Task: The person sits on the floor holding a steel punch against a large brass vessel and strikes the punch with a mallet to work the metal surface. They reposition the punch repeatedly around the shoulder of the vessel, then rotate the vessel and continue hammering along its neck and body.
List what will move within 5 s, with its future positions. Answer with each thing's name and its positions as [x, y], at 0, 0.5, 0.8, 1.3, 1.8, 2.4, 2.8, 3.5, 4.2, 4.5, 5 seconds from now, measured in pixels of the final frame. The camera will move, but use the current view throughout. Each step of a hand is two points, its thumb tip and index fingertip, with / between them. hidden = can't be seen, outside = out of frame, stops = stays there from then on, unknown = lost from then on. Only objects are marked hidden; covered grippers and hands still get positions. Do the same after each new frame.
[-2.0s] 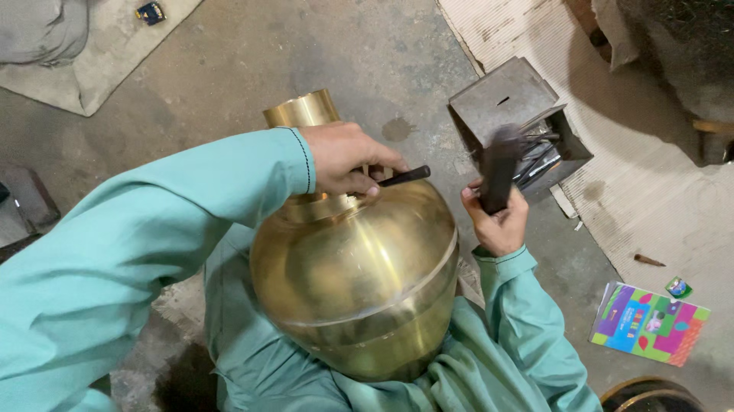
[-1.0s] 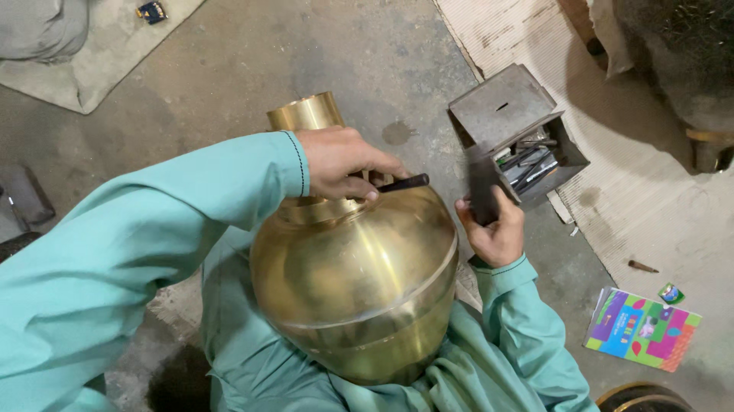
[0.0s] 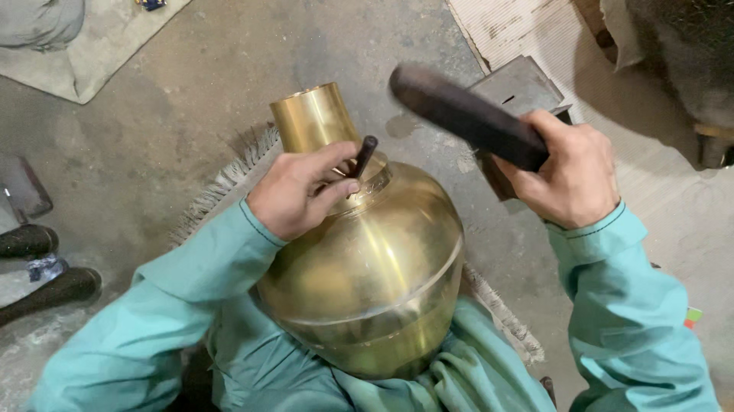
dark steel punch: [362, 159] [328, 182] [322, 187] [342, 179] [362, 171] [413, 195] [424, 218] [417, 172] [399, 165] [381, 167] [380, 174]
dark wooden bar mallet: [476, 122] [420, 133] [471, 149] [431, 154] [474, 91] [517, 182] [531, 217] [481, 179] [476, 189] [467, 171] [463, 155]
large polished brass vessel: [357, 255] [364, 256] [362, 261] [362, 263] [359, 268] [360, 278] [364, 275] [370, 269] [377, 261] [364, 264] [355, 266]
left hand: [354, 188]/[360, 150] [344, 196]/[333, 176] [338, 197]/[324, 183] [340, 202]/[334, 182] [355, 202]/[360, 168] [381, 215]/[415, 189] [388, 229]/[424, 215] [396, 198]/[419, 163] [380, 195]/[399, 159] [365, 198]/[386, 148] [365, 200]/[383, 162]
right hand: [497, 159]/[514, 142] [501, 141]/[495, 117] [499, 148]/[494, 133] [492, 137]/[488, 117] [496, 150]/[507, 123] [470, 199]/[485, 191] [488, 203]/[499, 197] [495, 202]/[506, 185] [496, 211]/[504, 191] [492, 197]/[504, 177] [493, 172]/[506, 154]

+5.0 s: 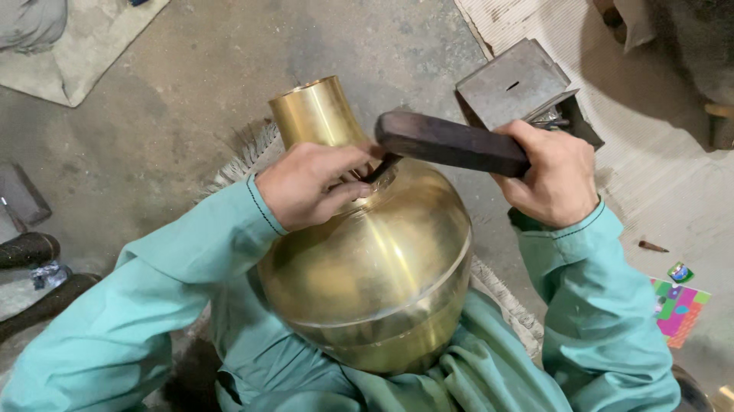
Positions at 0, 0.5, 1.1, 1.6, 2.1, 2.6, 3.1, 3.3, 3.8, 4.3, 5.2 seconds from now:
dark steel punch: [382, 168] [395, 174] [408, 201] [406, 207] [410, 209] [409, 204] [415, 174] [423, 177] [420, 186] [426, 190] [422, 195]
dark wooden bar mallet: [459, 147] [523, 149] [510, 198] [475, 206] [532, 202] [492, 205] [473, 187] [499, 179] [540, 178] [551, 193] [501, 194]
large polished brass vessel: [362, 252] [357, 250] [360, 251] [362, 254] [368, 255] [376, 249] [374, 247] [374, 247] [372, 250] [376, 252] [380, 259]
left hand: [369, 192]/[385, 157] [372, 197]/[408, 162] [378, 215]/[422, 194] [374, 217]/[421, 197] [378, 223]/[425, 204] [379, 218]/[421, 196] [390, 195]/[430, 160] [390, 196]/[433, 167] [390, 202]/[430, 175] [396, 206]/[438, 180] [390, 214]/[426, 188]
right hand: [487, 162]/[498, 144] [475, 182]/[488, 169] [480, 198]/[489, 187] [485, 202]/[490, 190] [486, 205]/[496, 195] [494, 204]/[502, 192] [487, 210]/[495, 195] [481, 203]/[490, 191] [484, 199]/[492, 192] [491, 200]/[503, 191] [497, 197]/[507, 189]

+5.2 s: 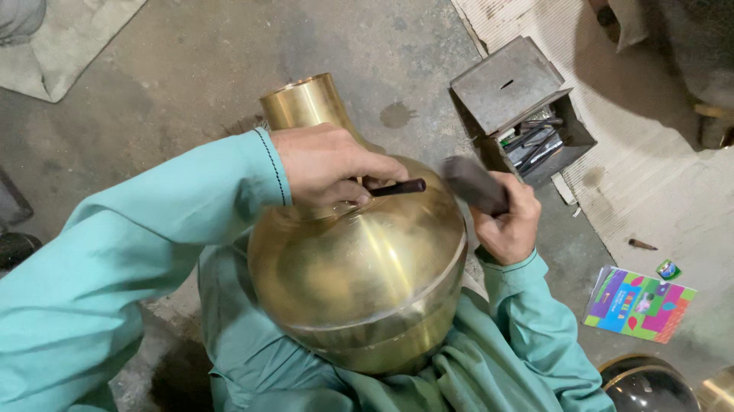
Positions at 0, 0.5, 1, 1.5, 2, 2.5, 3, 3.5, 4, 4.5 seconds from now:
dark steel punch: [397, 189] [396, 189] [388, 186] [371, 180] [352, 181] [367, 169] [384, 185] [379, 184] [393, 188] [405, 186]
dark wooden bar mallet: [477, 188] [469, 184] [546, 166] [459, 166] [459, 139] [483, 168] [524, 170] [523, 170] [496, 185] [519, 180]
large polished brass vessel: [356, 251] [352, 251] [352, 254] [348, 255] [348, 253] [340, 252] [332, 248] [329, 257] [351, 260] [364, 266]
left hand: [366, 207]/[400, 182] [365, 204]/[402, 177] [362, 203]/[402, 173] [347, 206]/[378, 168] [337, 205]/[355, 169] [346, 198]/[370, 158] [353, 203]/[391, 172] [350, 201]/[389, 173] [362, 202]/[403, 178] [372, 202]/[412, 174]
right hand: [473, 191]/[482, 182] [467, 188]/[486, 178] [479, 184]/[491, 171] [487, 179]/[488, 162] [488, 164]/[498, 144] [469, 201]/[483, 188] [468, 193]/[484, 183] [463, 188]/[479, 175] [481, 188]/[495, 173] [483, 188]/[500, 173]

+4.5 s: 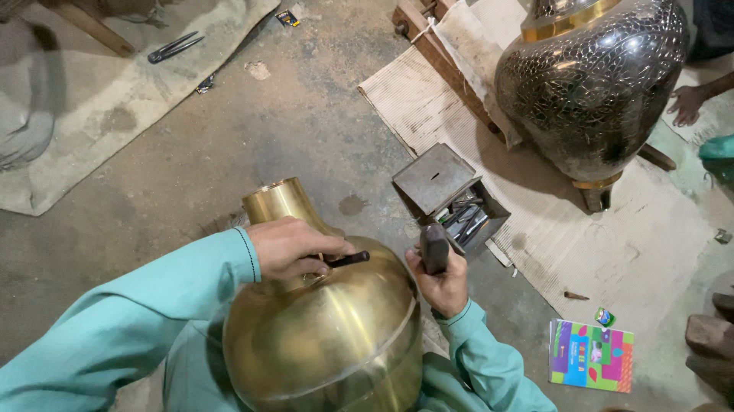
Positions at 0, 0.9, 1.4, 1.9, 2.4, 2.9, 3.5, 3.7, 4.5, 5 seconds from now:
dark steel punch: [347, 260] [356, 264] [350, 267] [349, 264] [351, 259] [350, 263] [343, 263] [333, 256] [273, 264] [274, 264]
dark wooden bar mallet: [435, 248] [434, 247] [412, 258] [422, 254] [423, 242] [460, 247] [451, 240] [416, 231] [375, 209] [319, 210]
left hand: [324, 275]/[352, 250] [333, 279]/[360, 256] [326, 281]/[352, 260] [325, 279]/[354, 255] [328, 275]/[355, 250] [325, 278]/[353, 255] [321, 277]/[347, 251] [316, 275]/[336, 244] [286, 276]/[274, 252] [288, 272]/[279, 256]
right hand: [411, 258]/[420, 245] [423, 260]/[432, 249] [412, 261]/[421, 244] [412, 255]/[416, 246] [417, 255]/[426, 245] [418, 253]/[425, 244] [422, 252]/[429, 241] [424, 246]/[431, 228] [380, 215]/[377, 194] [368, 208]/[361, 188]

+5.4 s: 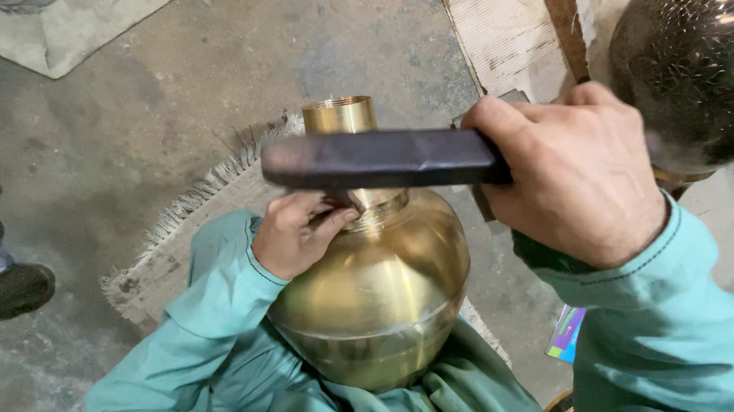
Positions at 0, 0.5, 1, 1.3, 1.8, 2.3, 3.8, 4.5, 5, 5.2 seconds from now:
dark steel punch: [337, 201] [379, 192] [409, 217] [414, 238] [415, 252] [370, 193] [406, 236] [410, 248] stops
dark wooden bar mallet: [422, 158] [463, 171] [501, 205] [485, 240] [500, 279] [462, 224] [470, 246] [518, 273] [474, 257] [472, 259]
left hand: [348, 214]/[350, 201] [366, 216]/[383, 181] [378, 228]/[411, 214] [384, 242]/[422, 234] [376, 247]/[416, 249] [365, 218]/[376, 190] [383, 240]/[425, 231] [384, 251]/[423, 250] [386, 249]/[422, 242] [385, 252]/[420, 242]
right hand: [480, 169]/[485, 141] [497, 191]/[505, 169] [478, 209]/[488, 202] [469, 219]/[480, 215] [495, 225]/[508, 230] [482, 242]/[486, 221] [480, 228]/[489, 224] [481, 235]/[495, 228] [481, 242]/[494, 235] [483, 241]/[494, 233]

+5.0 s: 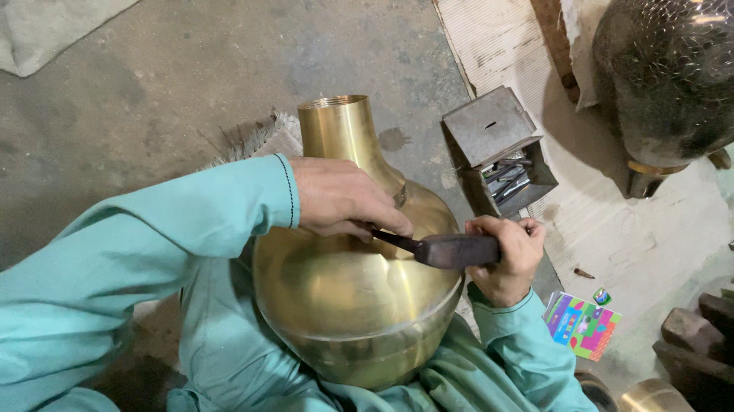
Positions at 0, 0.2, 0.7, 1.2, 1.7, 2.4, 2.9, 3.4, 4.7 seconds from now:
dark steel punch: [393, 239] [391, 241] [401, 212] [400, 222] [405, 223] [401, 222] [390, 220] [372, 206] [387, 207]
dark wooden bar mallet: [461, 251] [460, 252] [462, 220] [466, 234] [538, 235] [509, 237] [480, 225] [577, 184] [468, 216]
left hand: [373, 245]/[409, 237] [371, 248]/[407, 237] [374, 229]/[413, 202] [377, 231]/[422, 216] [374, 230]/[419, 217] [369, 230]/[420, 215] [359, 231]/[404, 209] [353, 226]/[382, 195] [362, 225]/[407, 195]
right hand: [468, 235]/[480, 227] [470, 234]/[481, 226] [476, 241]/[481, 218] [474, 226]/[481, 219] [482, 217]/[496, 214] [476, 231]/[480, 220] [489, 225]/[491, 211] [492, 201]/[503, 177] [482, 232]/[493, 220]

